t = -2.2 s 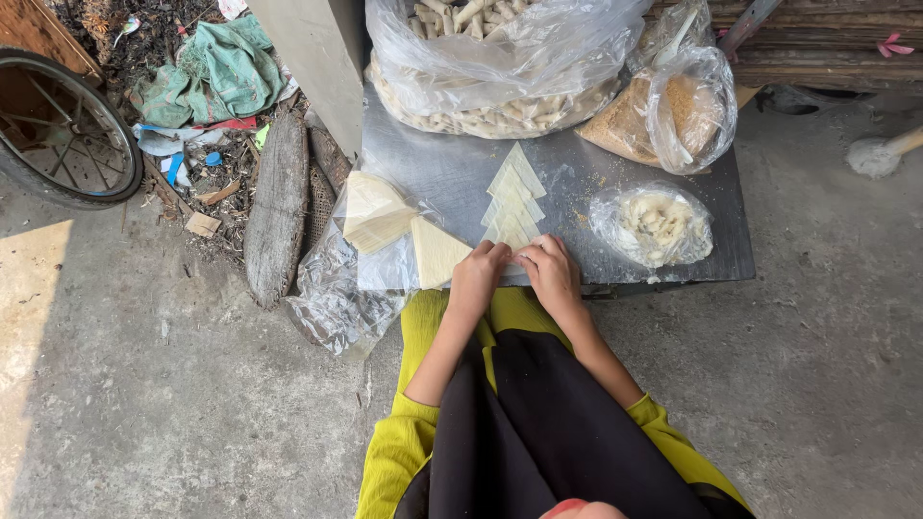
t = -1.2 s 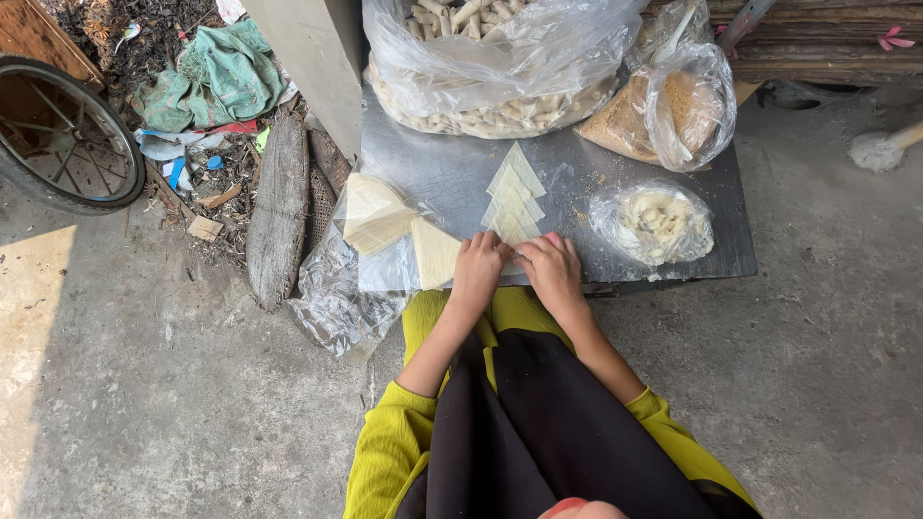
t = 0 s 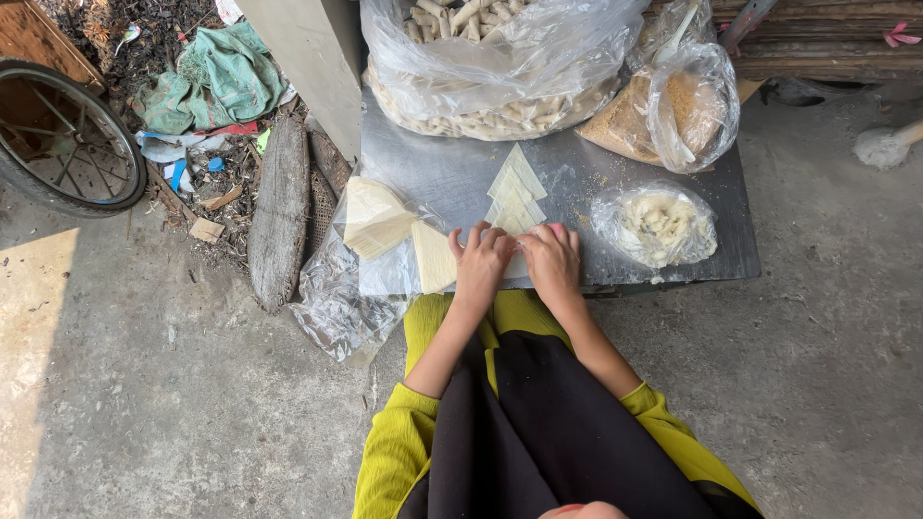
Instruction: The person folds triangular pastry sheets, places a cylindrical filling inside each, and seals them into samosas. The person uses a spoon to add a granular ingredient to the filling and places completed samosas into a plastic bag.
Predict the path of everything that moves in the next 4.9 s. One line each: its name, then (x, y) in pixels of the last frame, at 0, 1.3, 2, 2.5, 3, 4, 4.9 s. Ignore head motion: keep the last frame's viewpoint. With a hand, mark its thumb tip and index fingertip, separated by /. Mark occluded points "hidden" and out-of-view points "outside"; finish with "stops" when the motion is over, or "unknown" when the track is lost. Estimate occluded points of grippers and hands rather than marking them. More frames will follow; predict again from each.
white plastic spoon: hidden hidden hidden hidden (687, 137) (663, 142) (701, 136)
triangular pastry wrapper: (515, 241) (522, 231) (569, 49) hidden hidden hidden hidden
left hand: (510, 250)/(508, 243) (512, 281)/(508, 266) (510, 282)/(509, 267) (503, 286)/(503, 274) stops
right hand: (521, 247)/(519, 238) (535, 229)/(538, 215) (569, 69)/(581, 55) (663, 159)/(676, 136) (691, 143)/(690, 140) (675, 144)/(664, 136) (728, 160)/(717, 146)

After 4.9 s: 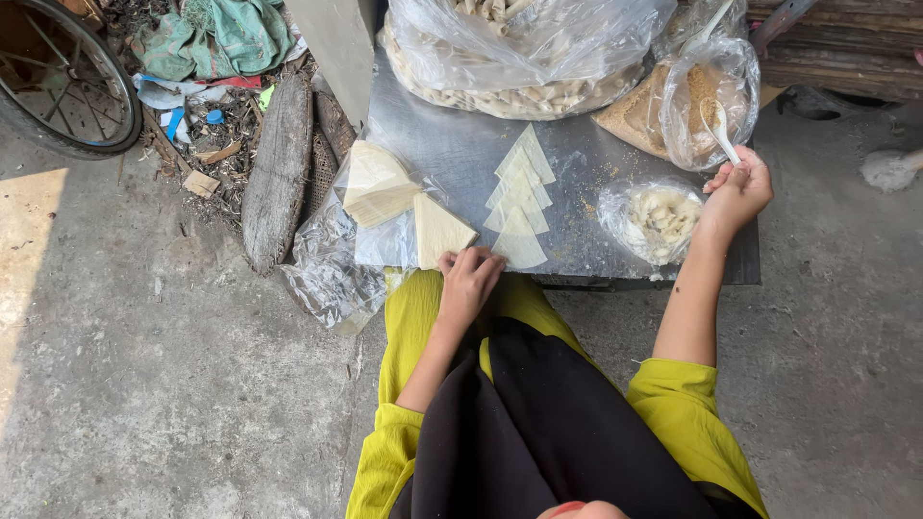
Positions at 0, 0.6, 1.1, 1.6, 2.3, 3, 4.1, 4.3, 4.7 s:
white plastic spoon: (721, 134) (535, 254) (526, 253) (688, 125) stops
left hand: (501, 267)/(498, 261) (500, 270)/(500, 260) (499, 270)/(502, 255) (504, 272)/(510, 253) (506, 274)/(510, 259) (507, 273)/(510, 265) (508, 255)/(512, 245) stops
right hand: (745, 161)/(735, 146) (568, 273)/(559, 259) (556, 274)/(551, 265) (704, 154)/(707, 144) (544, 263)/(558, 245) (519, 279)/(524, 255) (520, 253)/(521, 243) (523, 250)/(522, 236) (521, 246)/(521, 233)

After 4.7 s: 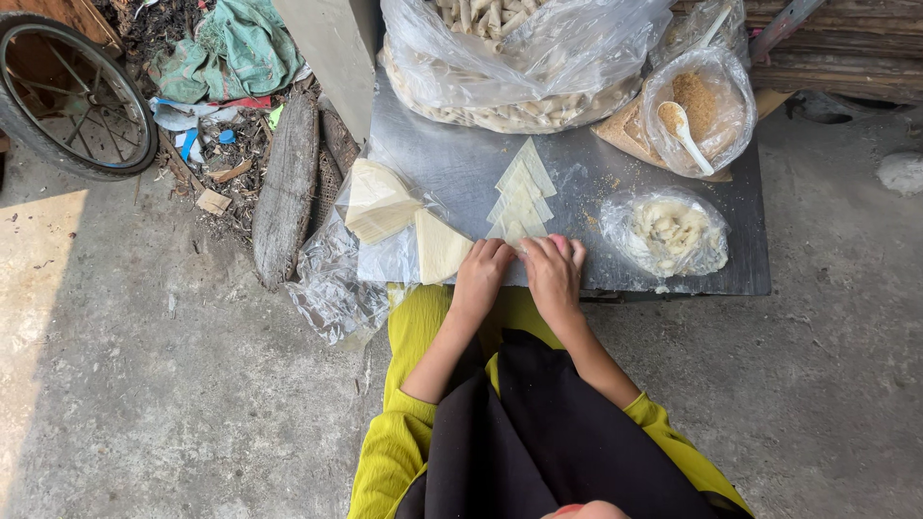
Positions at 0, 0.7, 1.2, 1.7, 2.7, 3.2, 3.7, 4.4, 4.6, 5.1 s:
white plastic spoon: (684, 134) (684, 134) (684, 134) (684, 134) (684, 134) (683, 143) (690, 146) (698, 151) (710, 142) (616, 214)
triangular pastry wrapper: (516, 249) (516, 235) (522, 229) (524, 231) (595, 179) stops
left hand: (507, 261)/(512, 252) (508, 249)/(511, 236) (516, 247)/(511, 214) (527, 259)/(513, 215) (500, 258)/(506, 246) (510, 238)/(509, 227) (513, 246)/(514, 227) (520, 248)/(518, 238) (520, 248)/(516, 239) (521, 261)/(520, 253)
right hand: (522, 256)/(522, 243) (525, 244)/(522, 235) (529, 243)/(531, 222) (537, 243)/(537, 225) (651, 166)/(666, 150) (680, 161)/(694, 148) (728, 135)/(732, 121) (730, 155)/(716, 149) (741, 160)/(731, 154) (652, 229)/(640, 218)

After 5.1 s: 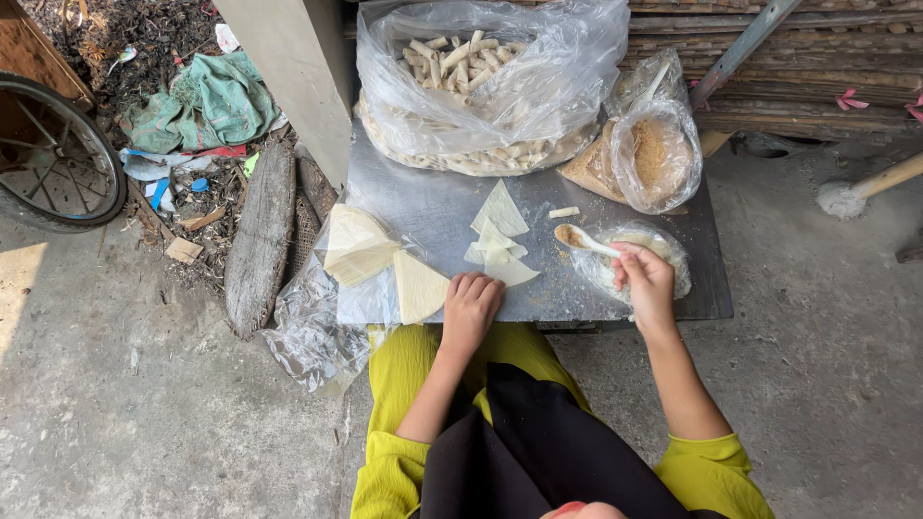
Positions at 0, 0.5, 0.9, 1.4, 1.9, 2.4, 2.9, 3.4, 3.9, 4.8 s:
white plastic spoon: (588, 242) (513, 287) (588, 235) (656, 183) stops
triangular pastry wrapper: (509, 268) (498, 275) (501, 283) (498, 284) (498, 286) (499, 287) (498, 278) (505, 261) (505, 253) (500, 255)
left hand: (501, 291)/(500, 283) (490, 304)/(489, 295) (489, 309)/(493, 298) (488, 312)/(494, 299) (490, 314)/(496, 302) (497, 306)/(494, 299) (495, 299)/(495, 287) (497, 297)/(500, 283) (499, 294)/(499, 278) (495, 292)/(494, 268)
right hand: (623, 255)/(611, 245) (549, 306)/(538, 295) (616, 253)/(613, 249) (639, 229)/(647, 203) (523, 313)/(521, 296) (512, 307)/(512, 296) (506, 290)/(507, 284) (512, 286)/(509, 279) (512, 287)/(507, 271) (507, 278)/(506, 265)

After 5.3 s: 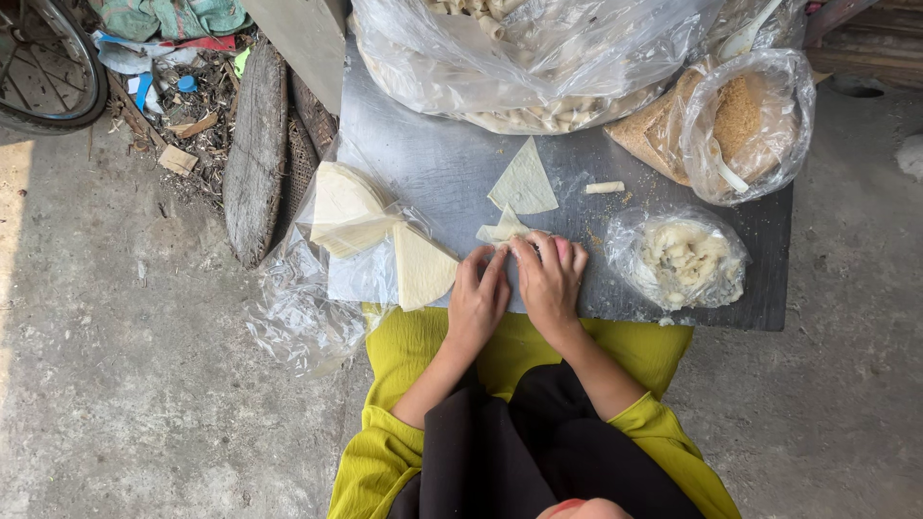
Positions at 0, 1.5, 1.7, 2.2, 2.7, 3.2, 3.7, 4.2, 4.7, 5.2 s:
white plastic spoon: (727, 172) (727, 172) (727, 172) (727, 172) (715, 147) (719, 122) (727, 143) (687, 194) (548, 268) (731, 157)
triangular pastry wrapper: (511, 245) (512, 229) (533, 212) (627, 165) stops
triangular pastry wrapper: (505, 226) (505, 226) (505, 226) (505, 226) (505, 226) (505, 226) (505, 226) (505, 226) (546, 251) (551, 257)
left hand: (501, 277)/(502, 247) (511, 256)/(507, 246) (516, 266)/(510, 255) (522, 281)/(523, 269) (522, 292)/(530, 280) (521, 283)/(522, 266) (522, 283)/(524, 275) (520, 284)/(521, 278) (523, 287)/(522, 282) (523, 286)/(537, 267)
right hand: (516, 253)/(514, 239) (516, 238)/(519, 220) (533, 219)/(542, 205) (636, 202)/(643, 167) (723, 164)/(727, 152) (730, 165)/(734, 129) (753, 161)/(742, 145) (729, 226)/(715, 211) (583, 303)/(571, 290) (744, 179)/(746, 165)

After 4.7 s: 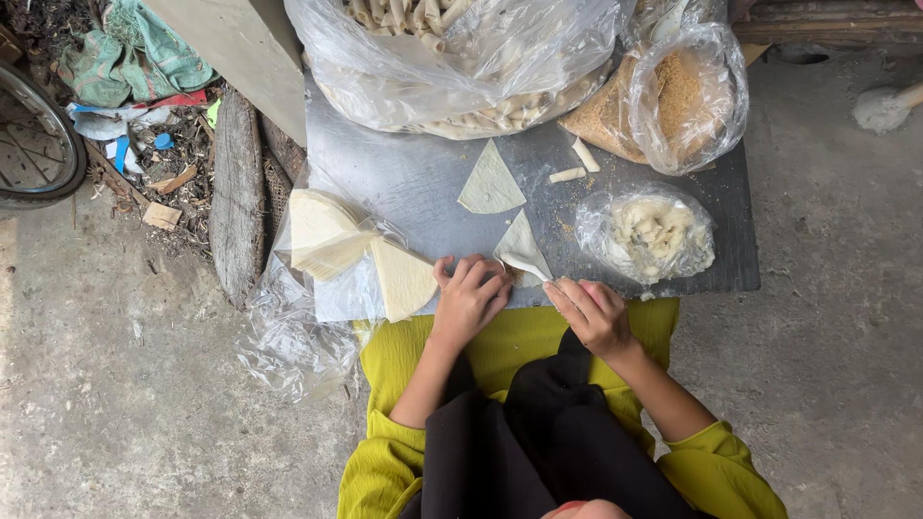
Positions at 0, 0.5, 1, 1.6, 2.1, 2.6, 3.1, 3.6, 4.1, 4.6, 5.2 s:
white plastic spoon: (525, 265) (678, 137) (674, 143) stops
left hand: (505, 287)/(504, 283) (506, 287)/(515, 267) (507, 286)/(512, 272) (508, 288)/(509, 277) (511, 287)/(510, 275) (511, 285)/(509, 275) (509, 284)/(506, 276) (500, 276)/(499, 263) stops
right hand: (564, 295)/(551, 284) (696, 155)/(695, 143) (677, 195)/(715, 158) (536, 283)/(541, 275) (541, 278)/(547, 271) (535, 279)/(541, 270) (520, 290)/(521, 273) (512, 272)/(515, 263) (518, 273)/(512, 266) (515, 272)/(511, 261) (514, 269)/(511, 258)

